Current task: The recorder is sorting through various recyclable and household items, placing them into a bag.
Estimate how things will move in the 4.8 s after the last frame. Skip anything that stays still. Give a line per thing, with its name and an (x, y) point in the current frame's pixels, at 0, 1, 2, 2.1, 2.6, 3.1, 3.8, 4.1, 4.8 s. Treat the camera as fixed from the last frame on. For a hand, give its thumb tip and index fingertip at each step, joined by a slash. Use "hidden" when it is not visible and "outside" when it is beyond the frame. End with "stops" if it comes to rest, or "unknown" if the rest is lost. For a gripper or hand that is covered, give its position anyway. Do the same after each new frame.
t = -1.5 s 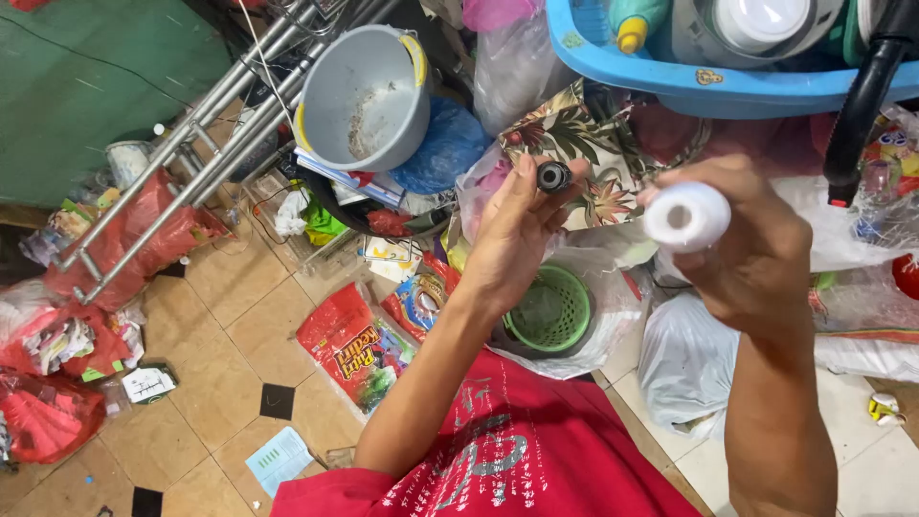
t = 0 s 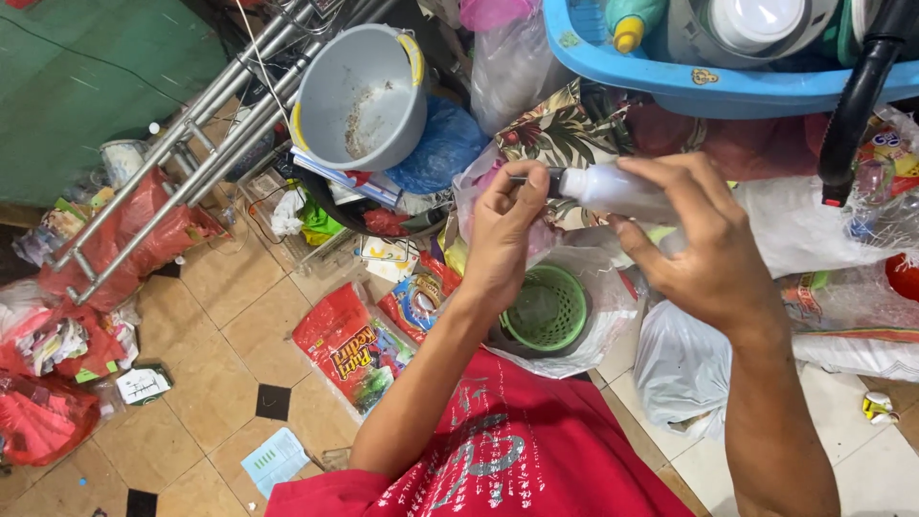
small translucent squeeze bottle: (620, 191) (602, 239) (614, 250) (615, 255) (600, 242) (606, 273) (640, 279) (622, 302) (562, 321)
black nozzle cap: (547, 181) (564, 162) (592, 178) (598, 182) (579, 165) (600, 194) (652, 250) (623, 280) (566, 311)
left hand: (535, 175)/(547, 175) (578, 181)/(563, 168) (587, 183)/(596, 166) (588, 186)/(600, 169) (601, 178)/(576, 171) (600, 199)/(600, 180) (535, 242)/(529, 233) (497, 310)/(473, 278) (471, 305)/(460, 315)
right hand: (613, 226)/(628, 164) (634, 238)/(585, 210) (660, 226)/(598, 244) (653, 230)/(594, 253) (559, 267)/(580, 231) (625, 276)/(563, 279) (608, 265)/(612, 274) (600, 293)/(603, 307) (553, 320)/(568, 311)

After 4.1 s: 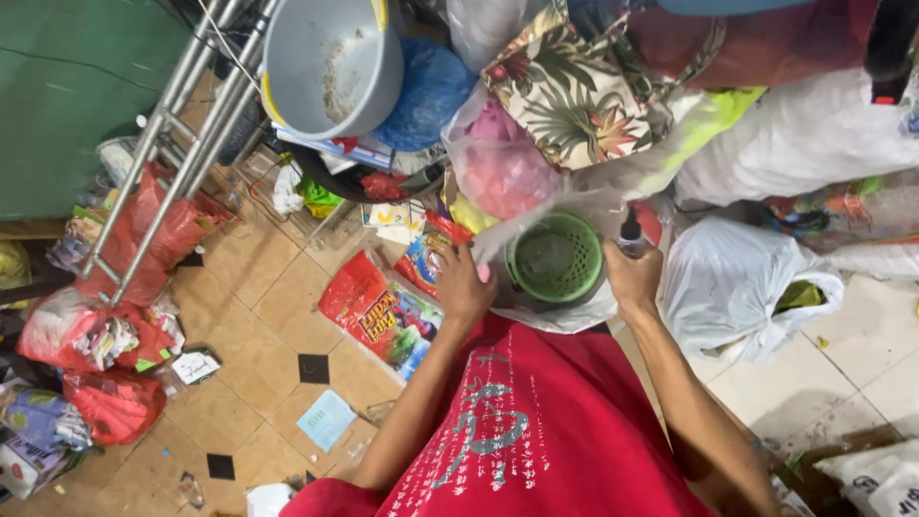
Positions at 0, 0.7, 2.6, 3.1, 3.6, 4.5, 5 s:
small translucent squeeze bottle: (630, 250) (572, 272) (534, 256) hidden hidden hidden hidden
black nozzle cap: (630, 225) (574, 261) (567, 249) hidden hidden hidden hidden
translucent white plastic bag: (560, 264) (555, 266) (547, 267) (556, 264) (557, 262) (559, 274) (546, 281)
left hand: (499, 270)/(469, 241) (471, 269)/(463, 279) (475, 286)/(464, 299) (475, 277)/(469, 287) (475, 281)/(468, 291) (476, 279)/(467, 296) (467, 284)/(472, 303)
right hand: (609, 238)/(612, 253) (563, 270)/(579, 257) unknown

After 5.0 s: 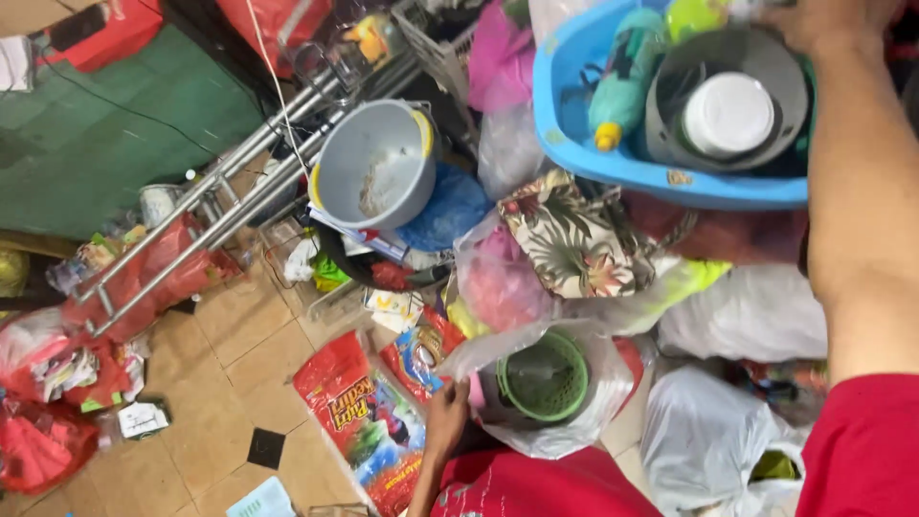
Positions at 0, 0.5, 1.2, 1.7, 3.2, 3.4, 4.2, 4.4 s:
translucent white plastic bag: (541, 385) (540, 375) (544, 374) (544, 373) (562, 370) stops
white and purple aerosol can: hidden hidden (795, 239) (831, 311) (691, 253) (703, 234) (705, 227) (706, 223)
left hand: (466, 374)/(467, 395) (465, 366)/(465, 389) (466, 361)/(465, 381) (466, 361)/(464, 379) (519, 295)/(500, 264) (605, 234)/(611, 194) (672, 206)/(671, 170) (674, 203)/(673, 169)

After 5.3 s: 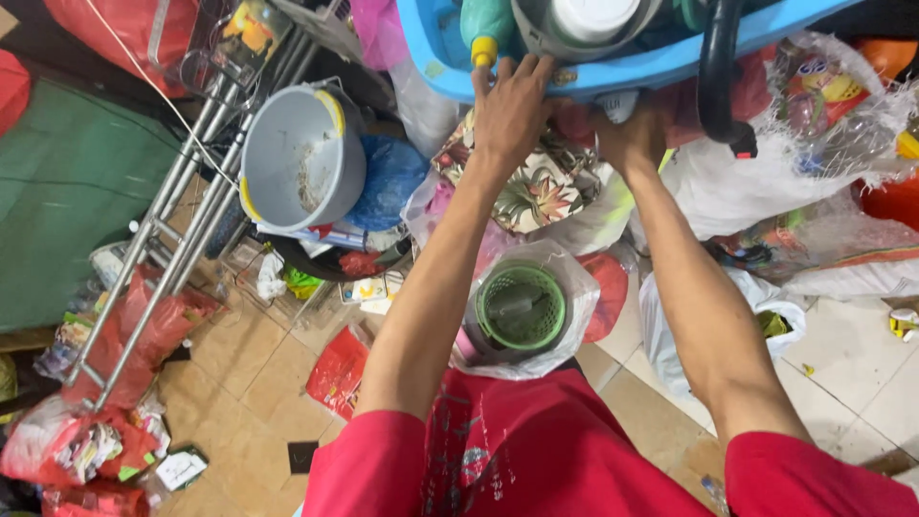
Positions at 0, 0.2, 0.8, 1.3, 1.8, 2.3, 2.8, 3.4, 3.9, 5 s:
translucent white plastic bag: (524, 310) (524, 310) (524, 310) (524, 310) (528, 314) (523, 327) (512, 336) (514, 331) stops
white and purple aerosol can: (617, 108) (619, 103) (622, 117) (628, 220) (704, 215) (518, 329) (493, 335) (473, 333) hidden hidden
left hand: (558, 102)/(549, 65) (568, 101)/(552, 64) (556, 105)/(547, 52) (469, 304)/(438, 283) (458, 331)/(441, 341) (444, 340)/(438, 355) (435, 358)/(437, 376) (446, 344)/(445, 365) (453, 333)/(453, 353) (430, 342)/(438, 355)
right hand: (591, 114)/(621, 106) (592, 112)/(622, 102) (593, 123)/(634, 96) (624, 219)/(647, 186) (706, 213)/(746, 207) (510, 333)/(535, 300) (476, 342)/(495, 308) (462, 341)/(470, 304) (473, 331)/(469, 310) (453, 354)/(452, 338)

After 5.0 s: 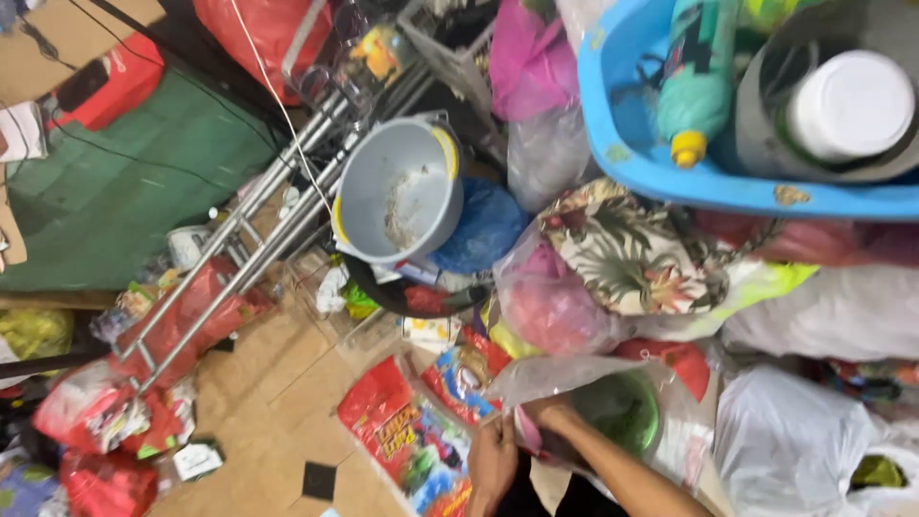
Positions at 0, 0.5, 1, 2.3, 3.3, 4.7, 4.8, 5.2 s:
translucent white plastic bag: (606, 419) (590, 442) (580, 432) (593, 409) (589, 433) (596, 442) stops
clear cup with colorful print: hidden hidden hidden (603, 409) (595, 445) (587, 423) (588, 420) (579, 424)
left hand: (507, 411)/(507, 425) (502, 433)/(495, 447) (511, 456)/(507, 436) (527, 445)/(503, 409) (512, 474)/(518, 407) stops
right hand: (514, 425)/(514, 405) outside outside (589, 439)/(601, 399) (606, 484)/(607, 430) (577, 439)/(577, 404) (574, 436)/(576, 401) (804, 176)/(817, 149)

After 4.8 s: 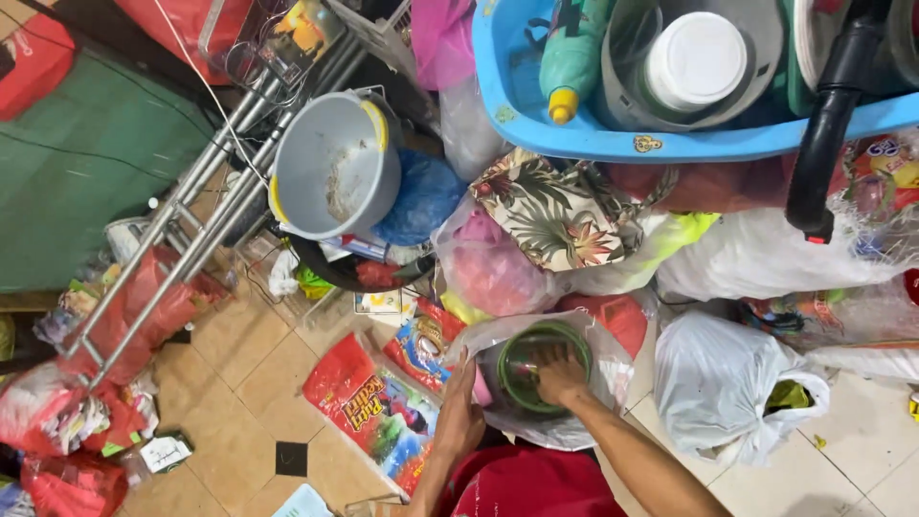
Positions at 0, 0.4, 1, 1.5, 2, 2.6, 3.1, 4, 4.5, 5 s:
translucent white plastic bag: (543, 375) (545, 372) (542, 378) (537, 380) (529, 375) (518, 376) (519, 384) (524, 376) stops
tall clear plastic container: hidden hidden (780, 71) (490, 390) hidden hidden hidden hidden hidden hidden
black curved plastic handle: (833, 122) (833, 122) (833, 122) (833, 122) (833, 122) hidden hidden (811, 115) outside hidden
left hand: (466, 409)/(472, 357) (469, 410)/(470, 360) (467, 406)/(464, 358) (468, 401)/(462, 349) (462, 400)/(464, 350) (436, 405)/(443, 357) (439, 409)/(445, 359) (453, 391)/(449, 348) (454, 389)/(451, 349) (460, 381)/(458, 344)
right hand: (530, 378)/(530, 346) (676, 93)/(686, 65) (823, 77)/(852, 49) (488, 392)/(488, 372) (475, 402)/(471, 400) (478, 436)/(479, 436) (554, 268)/(542, 247) (753, 158)/(822, 142) outside unknown

